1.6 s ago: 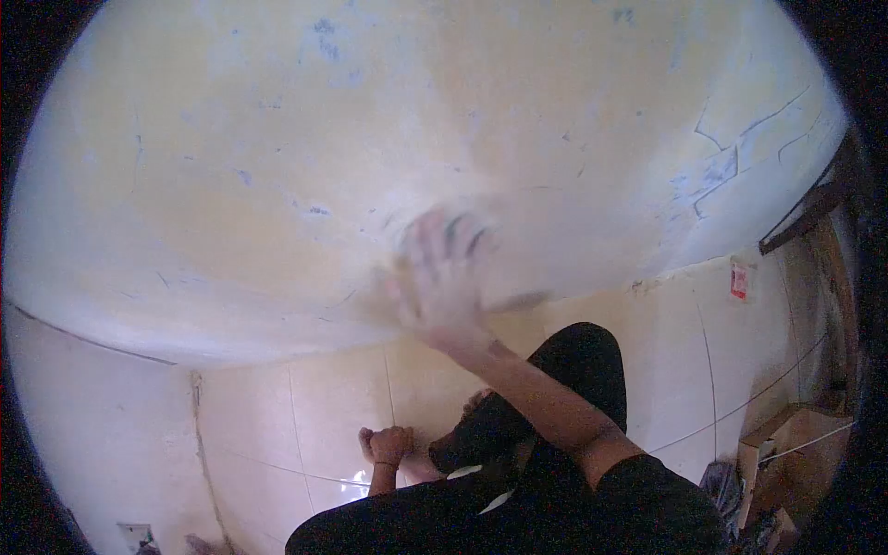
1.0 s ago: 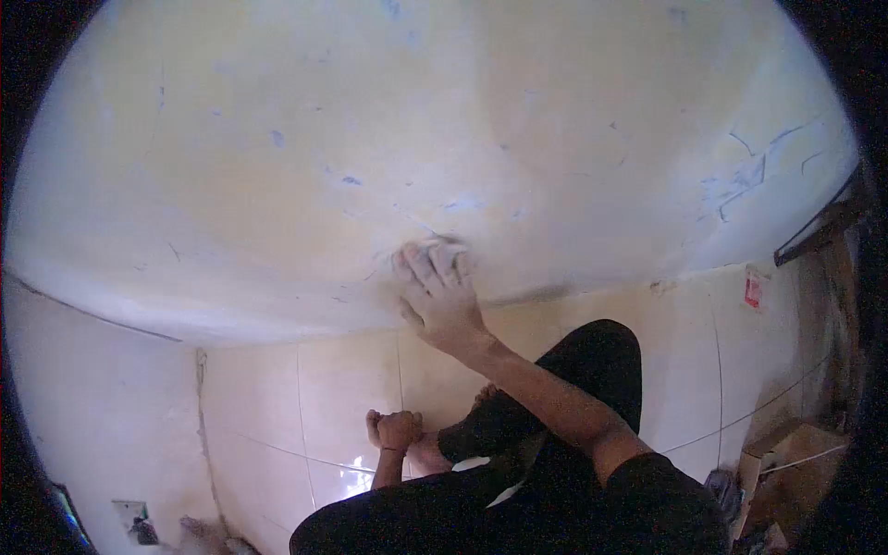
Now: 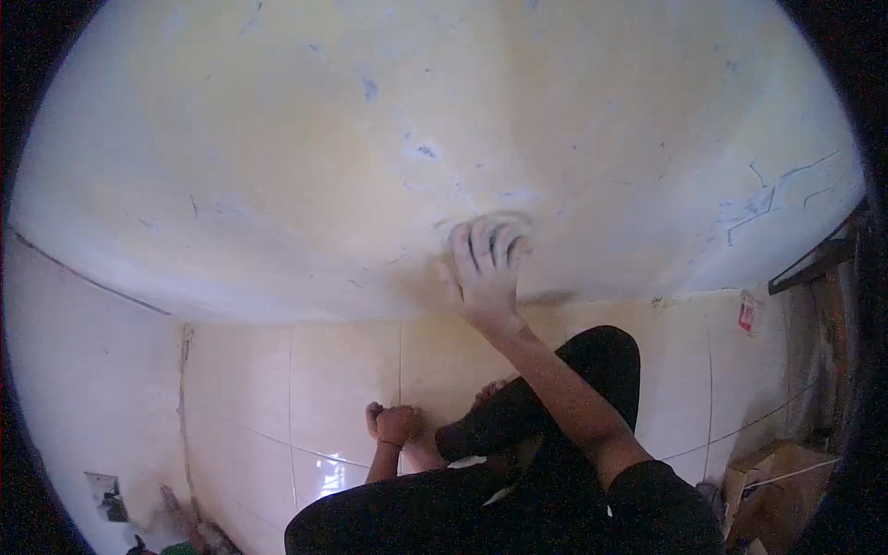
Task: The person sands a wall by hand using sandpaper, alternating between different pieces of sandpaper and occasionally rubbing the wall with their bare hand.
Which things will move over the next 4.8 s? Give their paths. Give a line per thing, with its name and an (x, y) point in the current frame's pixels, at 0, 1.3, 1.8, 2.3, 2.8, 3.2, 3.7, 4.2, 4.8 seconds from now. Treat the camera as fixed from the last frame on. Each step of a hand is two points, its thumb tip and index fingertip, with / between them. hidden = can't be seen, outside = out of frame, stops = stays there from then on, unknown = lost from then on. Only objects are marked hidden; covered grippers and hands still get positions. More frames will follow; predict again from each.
pale sandpaper sheet: (488, 240) (546, 151) (561, 148) (535, 203) (610, 192) (699, 242) (731, 230) (743, 215) (789, 183)
right hand: (442, 264)/(460, 223) (476, 198)/(519, 143) (498, 182)/(543, 125) (497, 241)/(526, 191) (561, 217)/(599, 181) (669, 237)/(701, 224) (699, 227)/(729, 216) (703, 219)/(737, 204) (761, 181)/(787, 172)

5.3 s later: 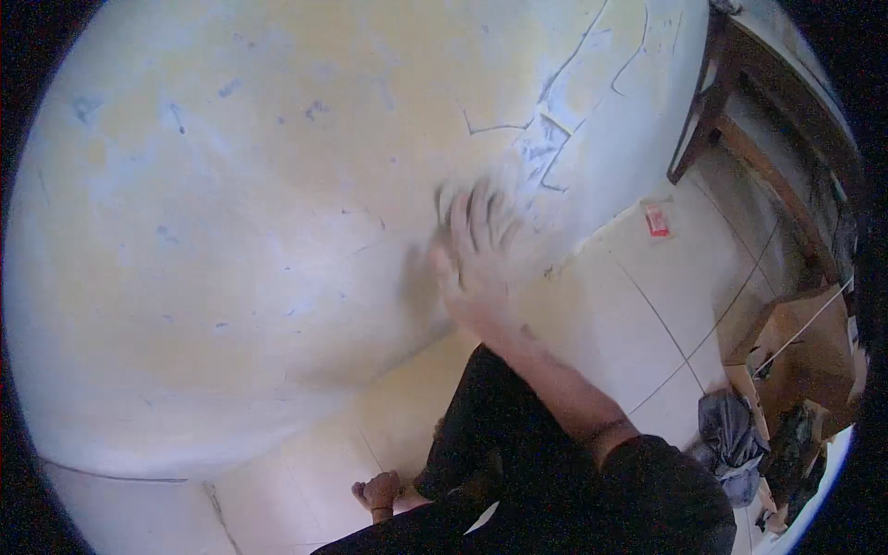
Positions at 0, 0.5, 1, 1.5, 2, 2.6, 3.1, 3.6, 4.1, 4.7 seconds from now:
pale sandpaper sheet: (480, 211) (478, 222) (468, 210) (487, 166) (475, 179) (461, 196) (492, 153) (463, 219) (439, 256) (493, 177)
right hand: (441, 248)/(464, 193) (434, 254)/(461, 202) (430, 247)/(454, 200) (439, 213)/(473, 167) unknown

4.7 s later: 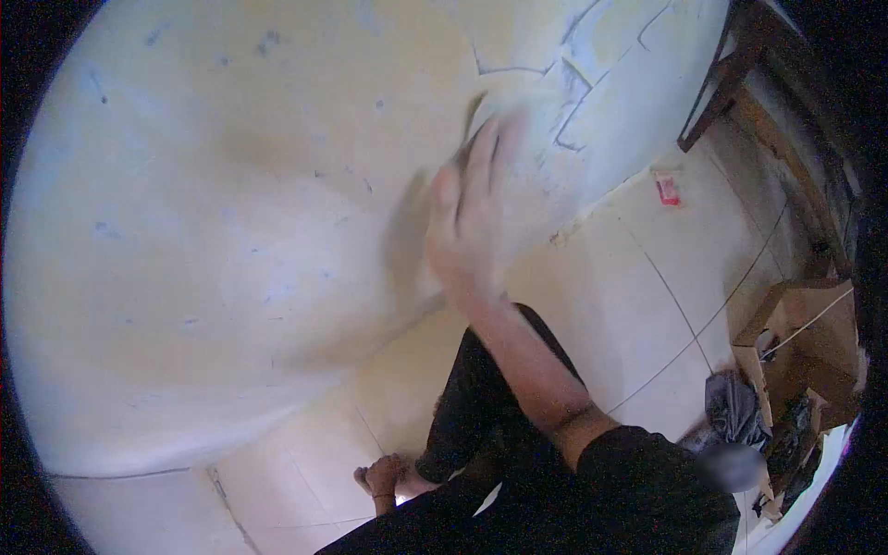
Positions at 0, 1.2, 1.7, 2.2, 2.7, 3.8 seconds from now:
pale sandpaper sheet: (508, 128) (544, 181) (563, 157) (485, 207) (486, 127) (381, 140)
right hand: (430, 172)/(491, 116) (508, 193)/(542, 165) (509, 177)/(547, 152) (440, 233)/(479, 189) (416, 184)/(469, 116) (322, 222)/(357, 137)

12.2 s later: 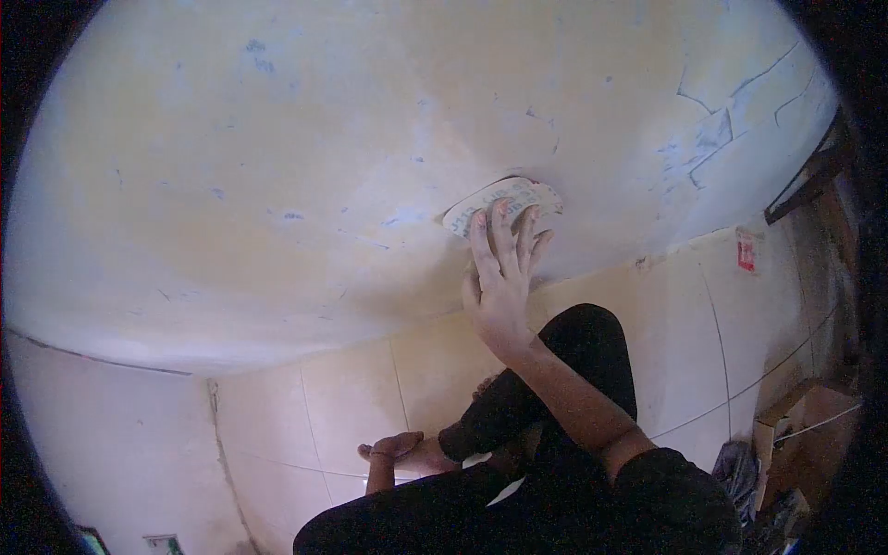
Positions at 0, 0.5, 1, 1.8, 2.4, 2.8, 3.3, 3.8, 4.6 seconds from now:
pale sandpaper sheet: (502, 207) (507, 212) (508, 219) (436, 263) (106, 225) (242, 267) (307, 288) (269, 258) (337, 287)
right hand: (479, 267)/(479, 214) (490, 255)/(492, 217) (497, 252)/(492, 219) (414, 264)/(416, 223) (141, 257)/(98, 222) (242, 279)/(213, 236) (295, 293)/(279, 253) (260, 274)/(247, 228) (316, 304)/(315, 261)

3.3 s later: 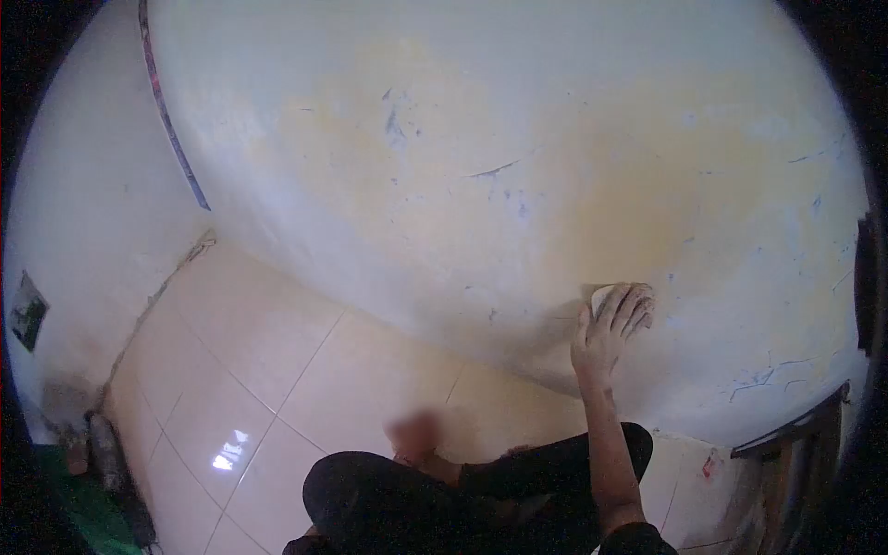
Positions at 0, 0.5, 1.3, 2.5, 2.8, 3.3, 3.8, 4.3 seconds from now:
pale sandpaper sheet: (622, 307) (647, 278) (603, 317) (597, 340) (700, 260) (702, 265) (694, 275) (701, 289)
right hand: (591, 297)/(632, 275) (611, 271)/(651, 251) (569, 311)/(606, 290) (572, 328)/(608, 312) (655, 257)/(700, 244) (662, 264)/(703, 249) (645, 279)/(685, 265) (660, 289)/(699, 279)

